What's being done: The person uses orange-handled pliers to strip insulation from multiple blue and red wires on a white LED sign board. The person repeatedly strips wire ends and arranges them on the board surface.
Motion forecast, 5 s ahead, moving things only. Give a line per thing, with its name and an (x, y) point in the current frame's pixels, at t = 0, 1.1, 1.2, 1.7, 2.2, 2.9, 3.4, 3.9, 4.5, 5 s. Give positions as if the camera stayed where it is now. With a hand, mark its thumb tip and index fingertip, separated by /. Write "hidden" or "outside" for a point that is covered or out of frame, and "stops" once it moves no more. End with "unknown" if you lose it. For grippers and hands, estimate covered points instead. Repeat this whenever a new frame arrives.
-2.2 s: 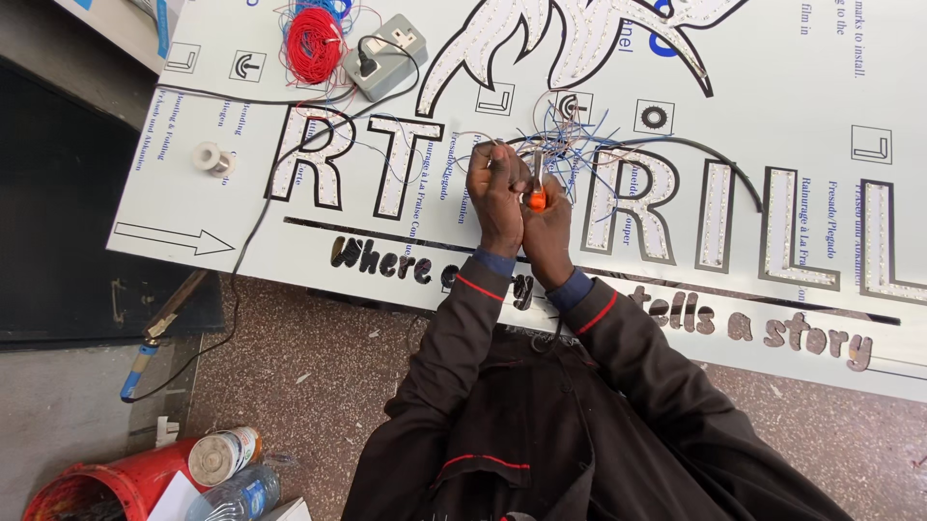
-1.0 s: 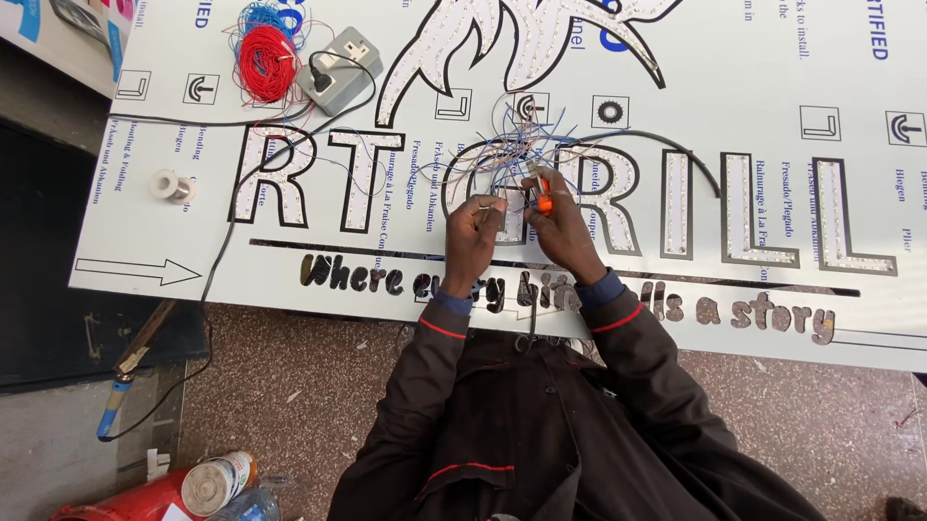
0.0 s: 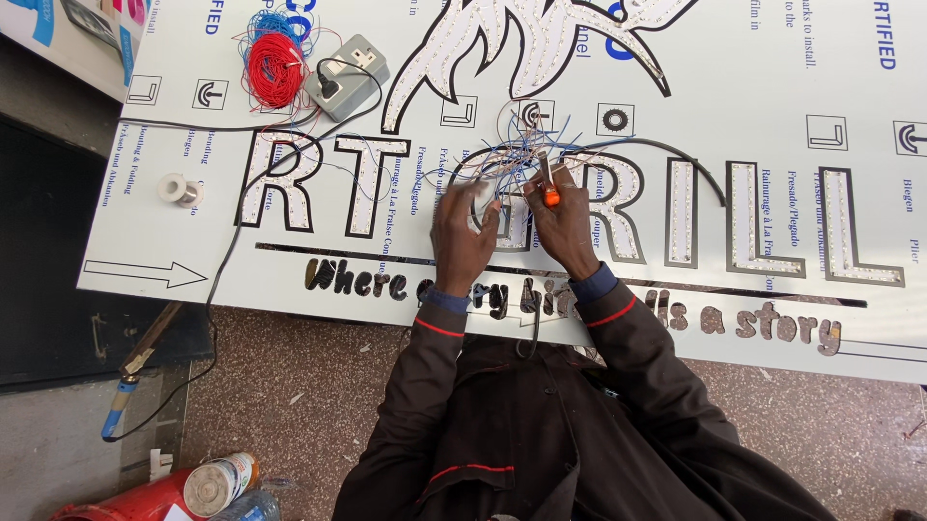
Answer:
orange-handled pliers: (549, 190) (552, 206) (568, 198) (597, 191) (607, 207) (555, 221) (526, 220) (540, 216) (516, 212) (477, 187)
thin pale wire piece: (500, 181) (432, 157) (422, 155) (466, 166) (523, 201) (385, 212) (420, 229) (418, 231) (418, 231) hidden
thin blue wire piece: hidden hidden hidden hidden hidden hidden hidden (438, 153) (386, 131) (445, 178)
left hand: (491, 206)/(492, 199) (430, 152)/(443, 156) (426, 156)/(438, 158) (468, 178)/(479, 184) (517, 211)/(529, 217) (386, 203)/(390, 208) (433, 215)/(435, 207) (435, 161)/(435, 165) (379, 134)/(373, 122) (442, 182)/(449, 173)
right hand: (525, 184)/(532, 182) (533, 192)/(543, 184) (561, 181)/(556, 174) (576, 210)/(575, 170) (586, 211)/(574, 207) (538, 213)/(535, 194) (507, 217)/(505, 201) (517, 213)/(516, 197) (490, 209)/(491, 191) (460, 174)/(461, 139)

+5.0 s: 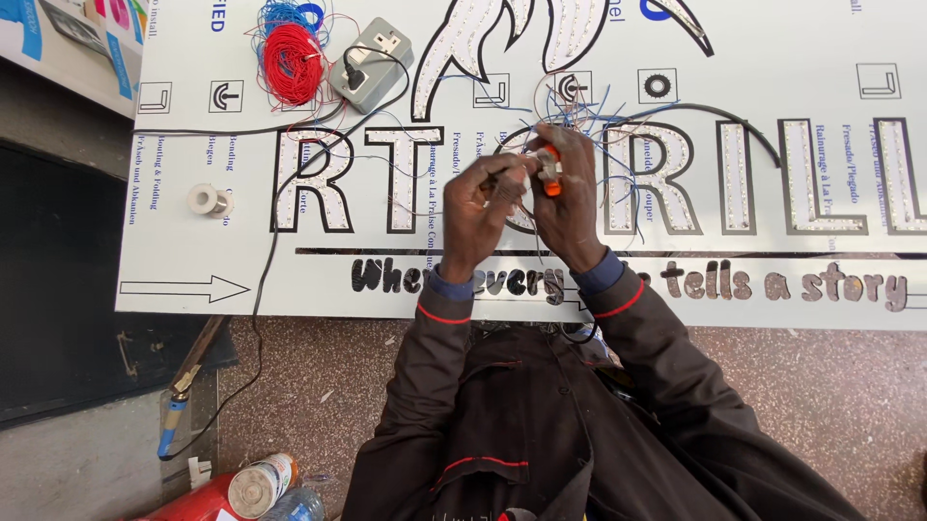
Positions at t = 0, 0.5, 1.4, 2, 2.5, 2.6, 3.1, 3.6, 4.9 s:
orange-handled pliers: (550, 171) (566, 188) (538, 182) (516, 189) (559, 169) (560, 164) (545, 161) (538, 170) (480, 197)
thin blue wire piece: (516, 164) (543, 190) (514, 185) (447, 140) (418, 127) (439, 129) (497, 172) (495, 177) (424, 164)
left hand: (516, 169)/(521, 158) (550, 195)/(552, 186) (508, 186)/(499, 191) (461, 147)/(481, 151) (417, 139)/(435, 137) (430, 140)/(450, 139) (484, 169)/(497, 183) (485, 175)/(494, 190) (421, 156)/(437, 162)
right hand: (529, 158)/(532, 121) (535, 191)/(562, 146) (517, 173)/(526, 169) (504, 202)/(501, 186) (562, 156)/(546, 150) (543, 182)/(543, 150) (507, 184)/(510, 151) (504, 184)/(504, 169) (471, 213)/(467, 203)

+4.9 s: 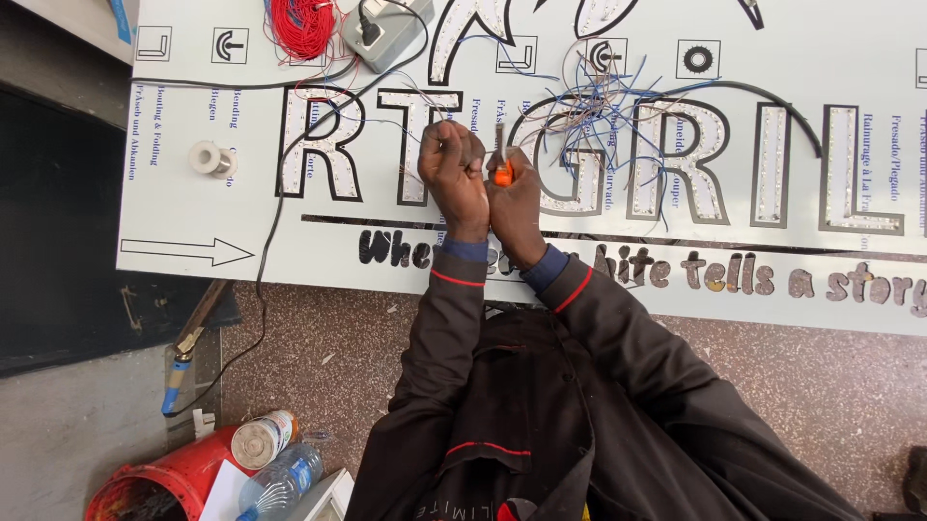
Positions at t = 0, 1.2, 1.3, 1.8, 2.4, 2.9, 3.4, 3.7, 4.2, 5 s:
orange-handled pliers: (500, 168) (666, 142) (663, 143) (601, 127) (580, 141) (581, 153) (576, 140) (553, 152) (598, 136) (586, 126)
thin blue wire piece: (443, 127) (525, 91) (527, 67) stops
thin pale wire piece: hidden hidden hidden (552, 105) (558, 138) (562, 144) (537, 111) (509, 103) (459, 85) (536, 130)
left hand: (441, 119)/(458, 126) (530, 93)/(531, 92) (526, 78)/(528, 73) (539, 103)/(546, 95) (545, 143)/(562, 134) (566, 154)/(571, 145) (543, 112)/(562, 99) (519, 106)/(536, 110) (455, 99)/(472, 99) (531, 134)/(533, 153)
right hand: (488, 184)/(485, 173) (636, 162)/(649, 116) (631, 155)/(645, 118) (575, 110)/(574, 99) (582, 124)/(575, 105) (558, 130)/(576, 132) (546, 164)/(552, 152) (531, 172)/(530, 162) (580, 142)/(579, 119) (560, 124)/(574, 96)

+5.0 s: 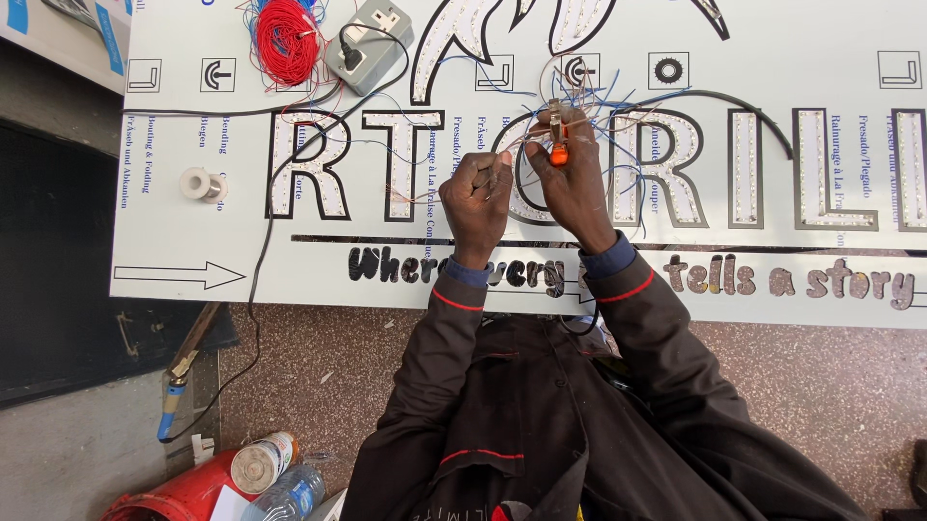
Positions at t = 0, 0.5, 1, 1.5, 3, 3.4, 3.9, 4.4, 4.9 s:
orange-handled pliers: (558, 143) (559, 154) (515, 166) (566, 157) (550, 147) (526, 160) (528, 162) (515, 163) (576, 157)
thin pale wire piece: (510, 149) (498, 153) (476, 122) (408, 127) hidden hidden hidden hidden hidden
thin blue wire piece: hidden hidden hidden hidden (522, 144) (505, 169) (501, 158) (478, 136) (396, 120)
left hand: (505, 154)/(508, 171) (471, 142)/(473, 126) (480, 139)/(502, 146) (399, 138)/(406, 141) (515, 147)/(525, 137) (508, 173)/(514, 168) (508, 167)/(506, 156) (488, 129)/(500, 120) (401, 132)/(419, 133)
right hand: (533, 142)/(544, 116) (517, 166)/(531, 163) (488, 190)/(494, 183) (543, 146)/(561, 147) (532, 136)/(532, 120) (504, 138)/(510, 131) (499, 148)/(519, 147) (488, 171)/(485, 144) (568, 140)/(556, 139)

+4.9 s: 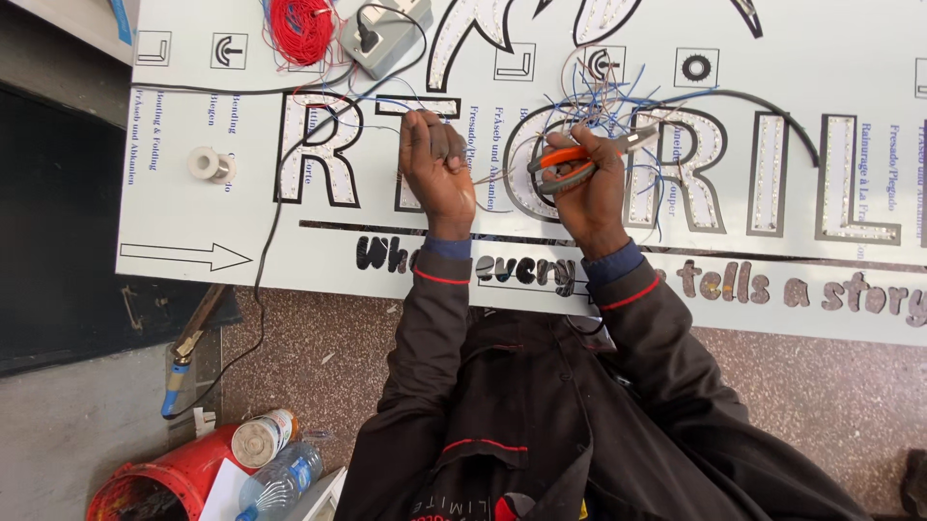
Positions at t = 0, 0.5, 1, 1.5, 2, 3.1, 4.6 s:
orange-handled pliers: (594, 155) (545, 158) (549, 158) (549, 162) (533, 168) (596, 168) (575, 177)
thin blue wire piece: (411, 109) (515, 155) (521, 172) (500, 162) (436, 114) (421, 128) hidden
left hand: (416, 121)/(434, 123) (512, 157)/(515, 179) (523, 175)/(517, 194) (543, 176)/(550, 161) (466, 113)/(480, 132) (418, 136)/(436, 140) (530, 147)/(529, 147)
right hand: (587, 137)/(574, 134) (528, 182)/(510, 140) (519, 162)/(518, 153) (515, 175)/(531, 168) (504, 179)/(503, 168) (573, 147)/(587, 154) (550, 157)/(563, 146)

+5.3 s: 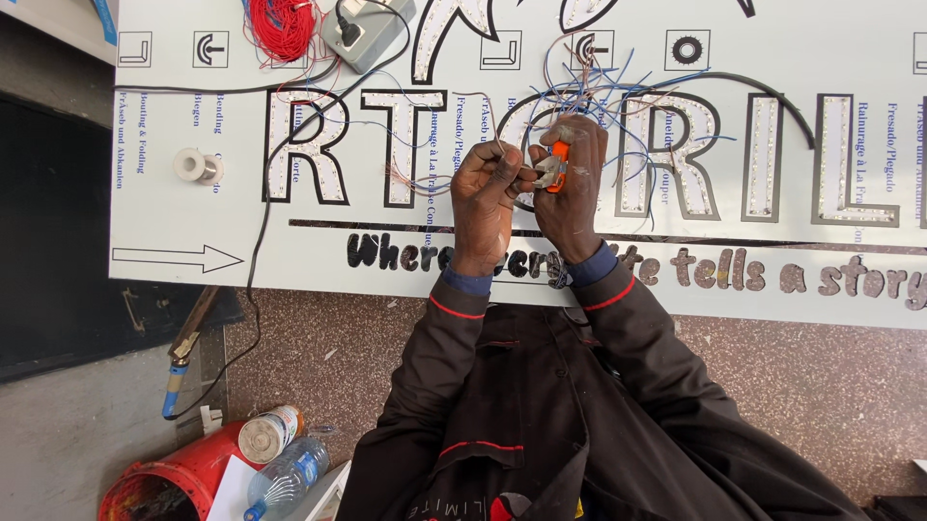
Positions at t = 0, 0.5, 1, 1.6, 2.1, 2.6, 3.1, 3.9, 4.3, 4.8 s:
orange-handled pliers: (553, 168) (544, 176) (524, 179) (557, 171) (561, 169) (545, 159) (552, 167) (539, 165) (513, 149) (591, 143)
thin pale wire piece: (500, 143) (494, 151) (445, 133) (441, 123) (497, 138) (505, 180) (501, 180) (495, 138) (431, 104) (346, 125)
left hand: (511, 153)/(510, 154) (506, 157)/(506, 158) (451, 138)/(469, 144) (448, 138)/(462, 142) (487, 135)/(502, 133) (507, 179)/(510, 193) (496, 182)/(502, 197) (513, 144)/(528, 141) (447, 107)/(465, 109) (352, 134)/(374, 132)
right hand: (532, 143)/(544, 144) (526, 152)/(540, 156) (492, 179)/(501, 174) (550, 168)/(545, 151) (537, 194)/(542, 159) (539, 199)/(510, 154) (524, 175)/(520, 159) (505, 188)/(510, 180) (491, 169)/(496, 161) (572, 133)/(586, 137)

